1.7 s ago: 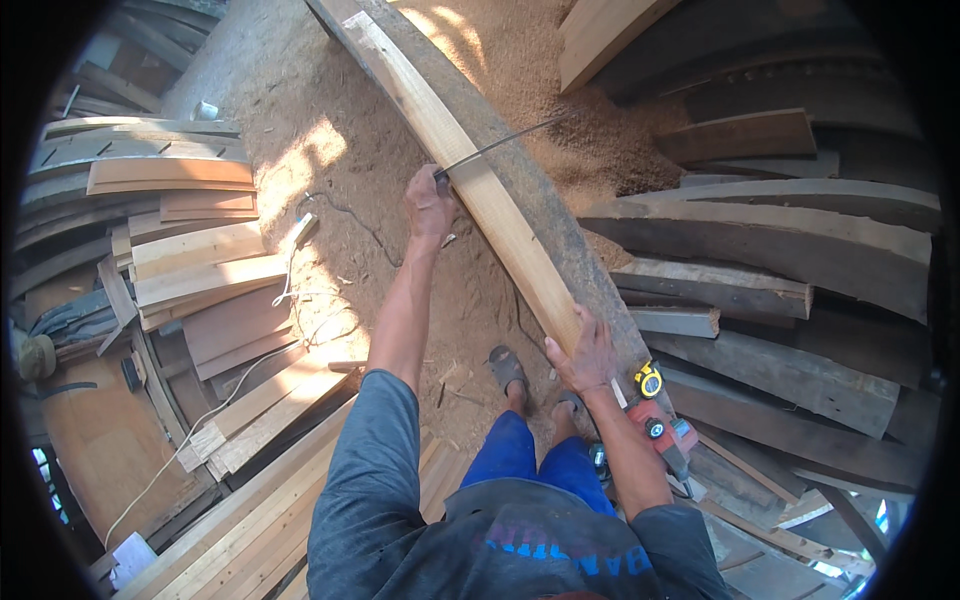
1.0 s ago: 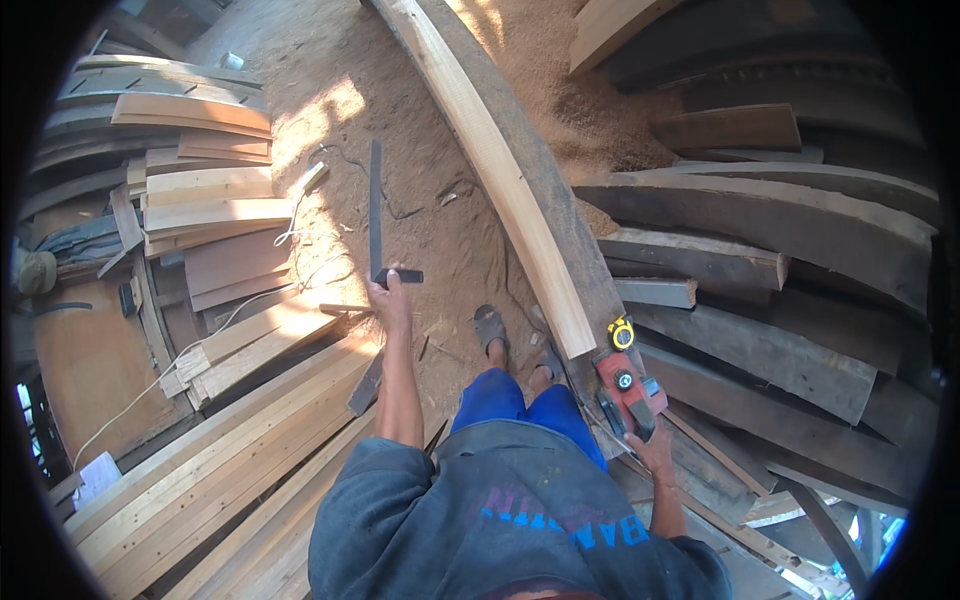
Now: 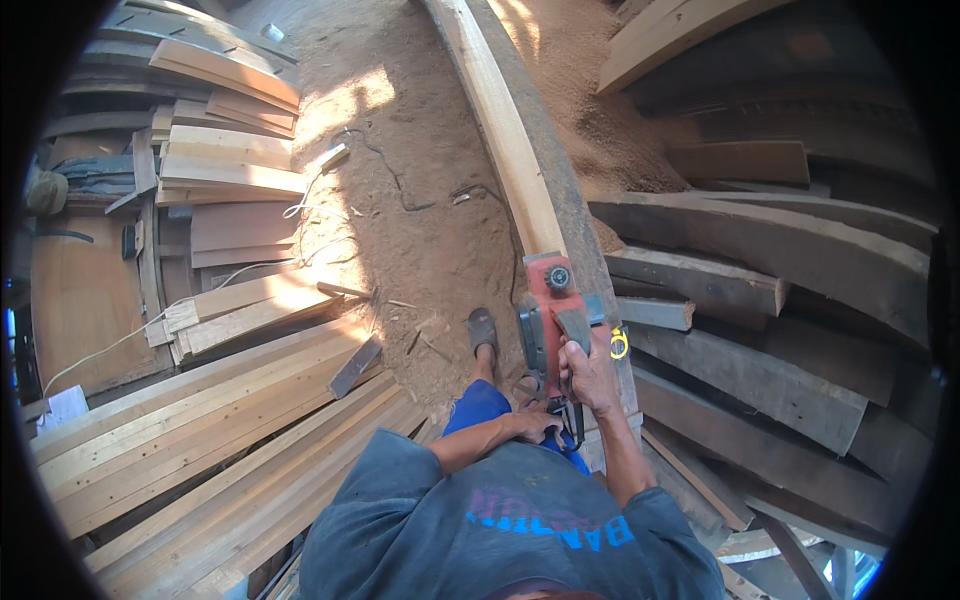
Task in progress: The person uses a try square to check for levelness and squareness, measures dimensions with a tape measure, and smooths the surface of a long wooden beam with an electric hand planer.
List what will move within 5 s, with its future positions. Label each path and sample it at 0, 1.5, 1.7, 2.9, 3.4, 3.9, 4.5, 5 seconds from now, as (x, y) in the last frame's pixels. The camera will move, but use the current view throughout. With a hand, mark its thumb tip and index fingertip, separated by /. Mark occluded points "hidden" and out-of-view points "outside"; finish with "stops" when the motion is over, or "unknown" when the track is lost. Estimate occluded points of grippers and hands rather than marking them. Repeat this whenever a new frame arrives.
metal try square with black handle: hidden hidden hidden (446, 171) (536, 158) (383, 197) (400, 218) (398, 214)
red electric hand planer: (559, 322) (488, 110) (536, 224) (588, 256) (559, 262) (478, 92) (440, 1) (502, 142)
left hand: (538, 435)/(562, 427) (469, 313)/(467, 315) (477, 341)/(475, 341) (418, 221)/(413, 217) (494, 176)/(495, 171) (381, 246)/(375, 245) (394, 267)/(388, 264) (395, 265)/(389, 261)
right hand: (569, 342)/(564, 344) (495, 111)/(496, 128) (543, 259)/(543, 249) (597, 262)/(586, 270) (560, 301)/(557, 301) (494, 115)/(497, 135) outside (516, 192)/(518, 198)

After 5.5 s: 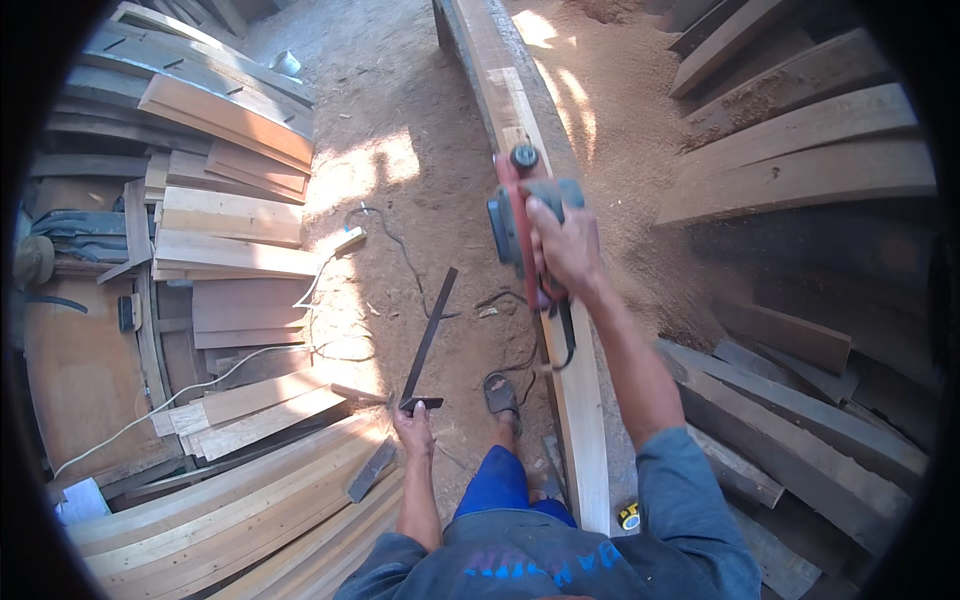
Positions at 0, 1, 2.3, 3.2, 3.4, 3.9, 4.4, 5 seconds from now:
metal try square with black handle: (425, 346) (442, 340) (580, 265) hidden hidden hidden hidden hidden
red electric hand planer: (533, 222) (599, 461) (631, 430) (529, 168) (519, 105) (507, 91) (569, 293) (503, 55)
left hand: (421, 404)/(415, 400) (431, 398)/(427, 393) (532, 275)/(535, 275) (500, 231)/(490, 218) (518, 216)/(522, 216) (514, 218)/(507, 204) (516, 219)/(511, 207) (523, 218)/(514, 201)
right hand: (533, 202)/(536, 220) (598, 497)/(597, 486) (633, 462)/(624, 447) (533, 141)/(535, 160) (515, 68)/(517, 95) (502, 61)/(509, 86) (571, 335)/(572, 331) (497, 18)/(501, 38)

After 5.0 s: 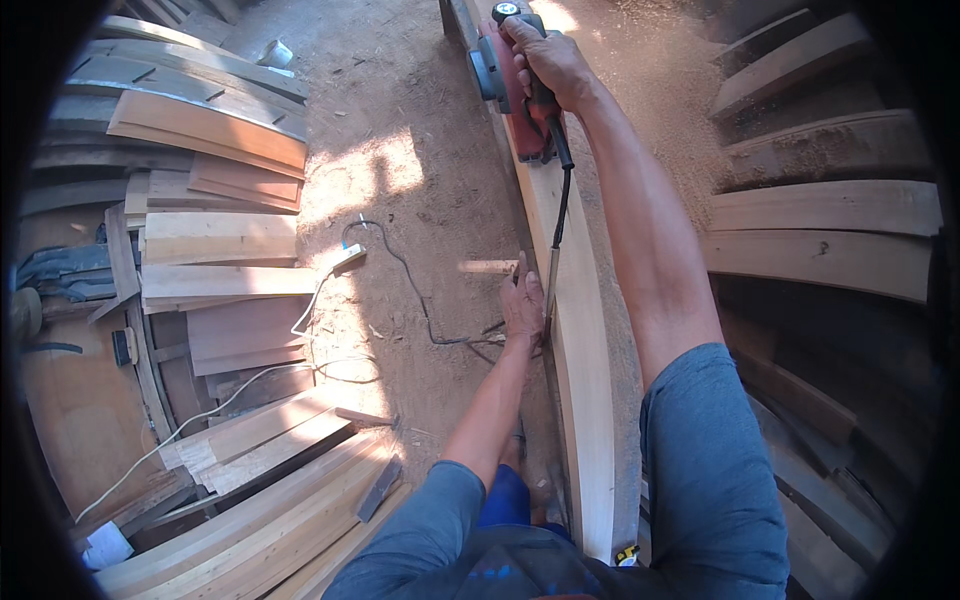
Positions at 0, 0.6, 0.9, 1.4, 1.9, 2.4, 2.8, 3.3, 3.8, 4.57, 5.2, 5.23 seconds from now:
red electric hand planer: (516, 82) (600, 378) (554, 162) (561, 224) (616, 529) (593, 534) (576, 429) (581, 331) (626, 565) (609, 592) (605, 573) (606, 572)
long pale wooden beam: (571, 277) (571, 277) (571, 277) (571, 277) (571, 277) (571, 277) (571, 277) (571, 277) (571, 277) (574, 436) (573, 396) (573, 396)
left hand: (531, 274)/(522, 251) (523, 275)/(515, 252) (529, 277)/(527, 272) (520, 274)/(512, 253) (555, 329)/(532, 298) (486, 454)/(478, 439) (458, 478)/(453, 471) (463, 461)/(458, 453) (561, 460)/(555, 437) (572, 484)/(564, 458) (527, 494)/(517, 499) (520, 495)/(513, 505)
right hand: (510, 30)/(514, 58) (601, 429)/(599, 419) (559, 119)/(556, 149) (566, 202)/(564, 219) (619, 560)/(613, 544) (592, 565)/(588, 551) (589, 424)/(581, 419) (597, 287)/(589, 316) (624, 591)/(628, 567) outside (605, 590)/(610, 579) (605, 588)/(613, 575)

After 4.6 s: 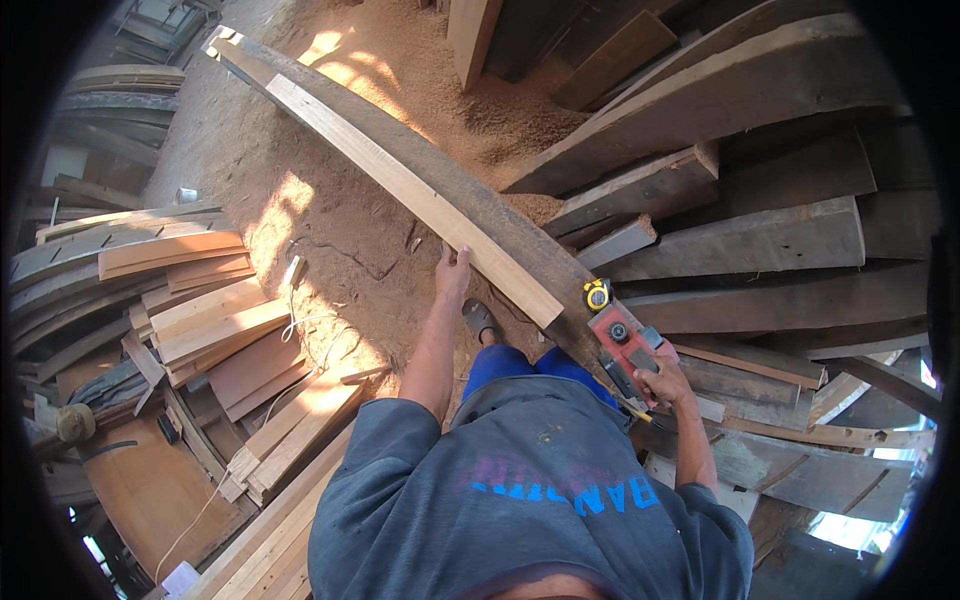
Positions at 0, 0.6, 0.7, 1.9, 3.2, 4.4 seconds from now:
metal try square with black handle: hidden (439, 299) (438, 303) (275, 237) (169, 235) (143, 105)
red electric hand planer: (627, 352) (617, 344) (616, 341) (500, 473) hidden hidden
long pale wooden beam: (425, 204) (413, 187) (413, 187) (367, 92) (285, 67) (256, 149)
left hand: (464, 246)/(451, 237) (454, 292)/(458, 308) (451, 297)/(457, 314) (306, 238)/(314, 247) (155, 233)/(186, 134) (141, 194)/(141, 188)
right hand: (638, 374)/(640, 376) (629, 360)/(632, 349) (627, 357)/(631, 343) (489, 431)/(600, 175) unknown

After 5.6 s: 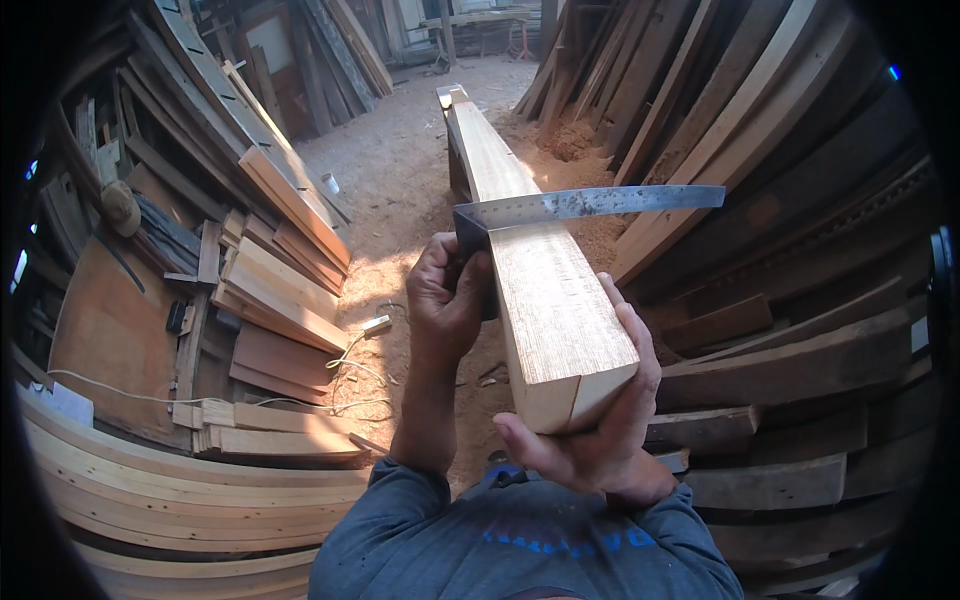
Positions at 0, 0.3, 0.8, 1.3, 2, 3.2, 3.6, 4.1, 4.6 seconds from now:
metal try square with black handle: (562, 204) (549, 172) (515, 138) (514, 138) (356, 197) (418, 276) (496, 319) (582, 386) (578, 382)
long pale wooden beam: (533, 255) (530, 258) (521, 252) (528, 250) (584, 208) (570, 322) (562, 333) stops
left hand: (483, 252)/(485, 242) (468, 212)/(468, 206) (461, 162)/(461, 161) (465, 162)/(467, 160) (332, 258)/(332, 260) (384, 319)/(384, 318) (462, 358)/(459, 354) (545, 405)/(546, 401) (537, 405)/(539, 401)
right hand: (504, 425)/(631, 305) (498, 427)/(624, 306) (502, 453)/(624, 346) (515, 452)/(628, 344) (578, 355)/(710, 195) (593, 472)/(629, 445) (578, 477)/(603, 459) (616, 568)/(630, 552) (626, 552)/(629, 544)

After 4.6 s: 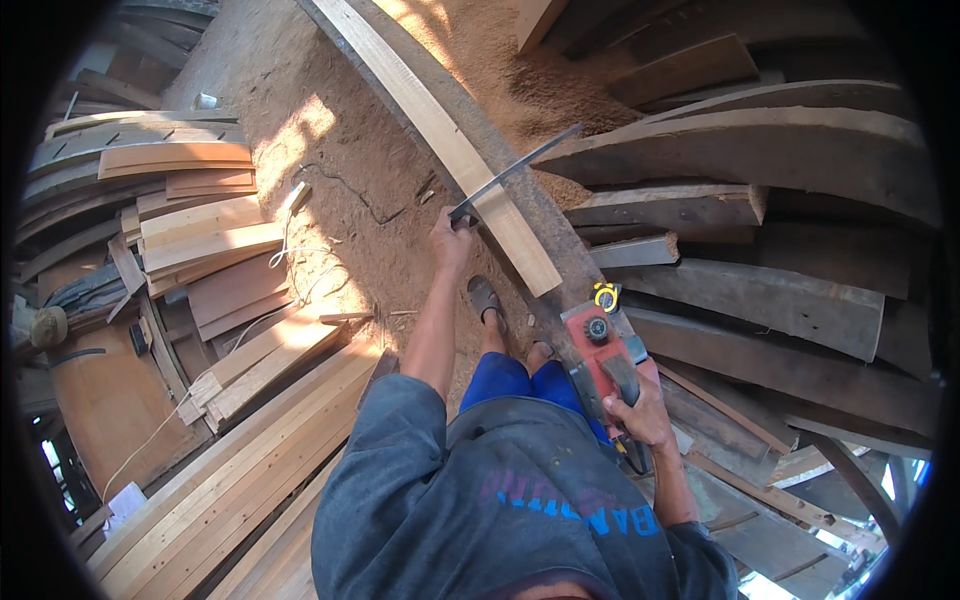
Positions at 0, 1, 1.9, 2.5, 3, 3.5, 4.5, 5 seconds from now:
metal try square with black handle: (502, 175) (390, 264) (503, 182) (509, 174) (513, 174) (378, 225) (489, 268) (207, 194)
red electric hand planer: (609, 363) (482, 197) (626, 313) (623, 371) (618, 368) (612, 360) (566, 374) (566, 374)
long pale wooden beam: (450, 144) (450, 144) (450, 144) (450, 144) (450, 144) (450, 144) (401, 88) outside
left hand: (460, 219)/(460, 214) (394, 315)/(389, 309) (462, 218)/(464, 214) (465, 208)/(465, 204) (469, 206)/(469, 199) (405, 270)/(401, 264) (491, 235)/(500, 246) (173, 210)/(271, 81)
right hand: (607, 404)/(614, 386) (493, 205)/(502, 205) (642, 321)/(635, 326) (631, 384)/(632, 395) (625, 387)/(627, 391) (620, 364)/(627, 362) (528, 294)/(563, 255) unknown

